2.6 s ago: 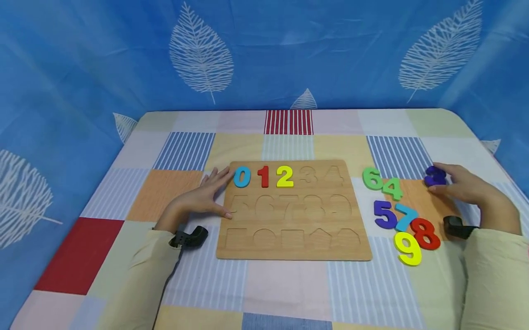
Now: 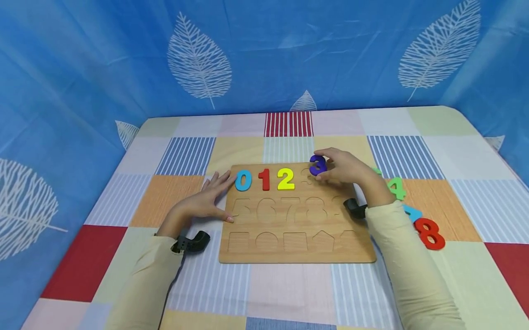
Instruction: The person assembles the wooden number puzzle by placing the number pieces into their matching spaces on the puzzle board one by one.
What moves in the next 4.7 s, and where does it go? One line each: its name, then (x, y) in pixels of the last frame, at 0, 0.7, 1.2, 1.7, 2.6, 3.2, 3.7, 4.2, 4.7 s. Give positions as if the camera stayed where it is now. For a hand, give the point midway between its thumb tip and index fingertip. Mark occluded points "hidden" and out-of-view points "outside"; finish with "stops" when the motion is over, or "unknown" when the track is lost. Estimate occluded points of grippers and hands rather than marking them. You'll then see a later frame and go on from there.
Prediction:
purple number 3 piece: (318, 166) (310, 174) stops
right hand: (318, 164) (310, 172) (309, 175) (309, 175) (309, 175) (310, 176) (315, 180) (340, 174) (388, 175)

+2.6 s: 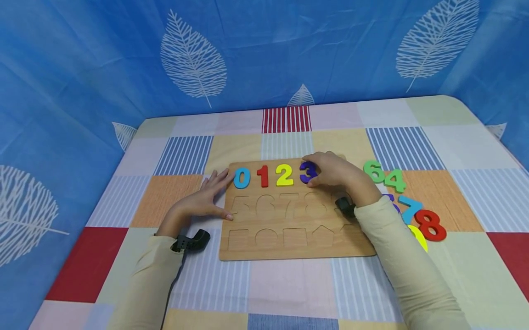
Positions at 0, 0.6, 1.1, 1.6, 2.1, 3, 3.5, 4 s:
green number 4 piece: (395, 181) (395, 181) (395, 181) (395, 181) (395, 181) (394, 178) (396, 171) (390, 166)
right hand: (308, 171) (309, 172) (315, 176) (339, 169) (388, 169) (395, 180) (397, 174) (389, 168)

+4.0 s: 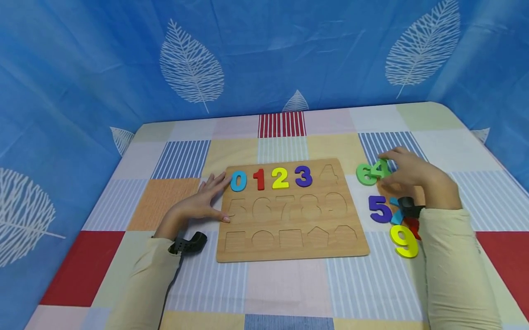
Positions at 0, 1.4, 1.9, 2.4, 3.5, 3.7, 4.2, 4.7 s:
green number 4 piece: (381, 169) (333, 166) (330, 168) stops
right hand: (380, 170) (334, 167) (332, 169) (332, 172) (332, 172) (332, 172) (332, 173) (336, 176)

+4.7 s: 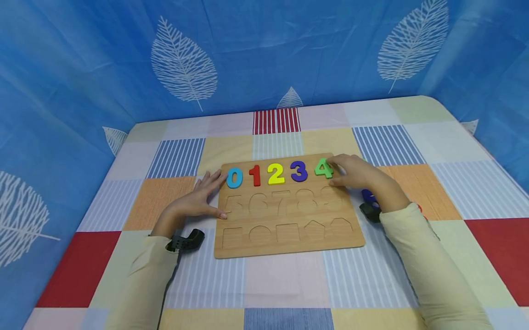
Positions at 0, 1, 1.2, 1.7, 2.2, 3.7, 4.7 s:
purple number 5 piece: (368, 196) (368, 196) (374, 199) (376, 202) (368, 196) (291, 194) (236, 201)
right hand: (331, 172) (371, 192) (373, 197) (374, 202) (367, 197) (287, 196) (230, 203)

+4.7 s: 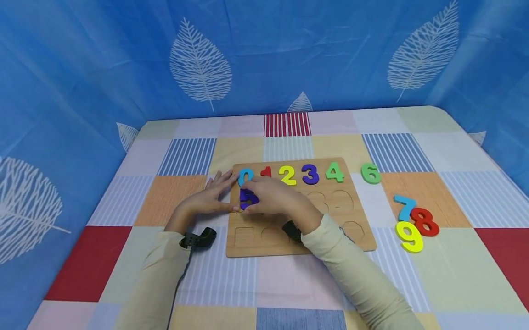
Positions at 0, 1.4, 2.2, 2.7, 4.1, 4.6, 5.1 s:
purple number 5 piece: (249, 199) (242, 207) stops
right hand: (243, 201) (240, 209) (242, 208) (245, 207) (317, 180) (367, 157) (375, 165)

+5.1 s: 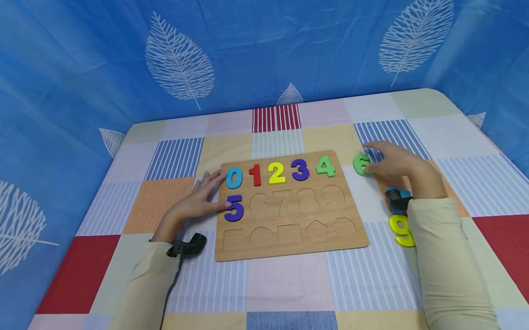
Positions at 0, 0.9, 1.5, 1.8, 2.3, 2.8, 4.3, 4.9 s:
green number 6 piece: (363, 164) (362, 162) (355, 156) (348, 155) (335, 158) (318, 162) (265, 189) (258, 198)
right hand: (366, 157) (363, 160) (357, 154) (349, 154) (336, 157) (320, 160) (264, 189) (257, 197)

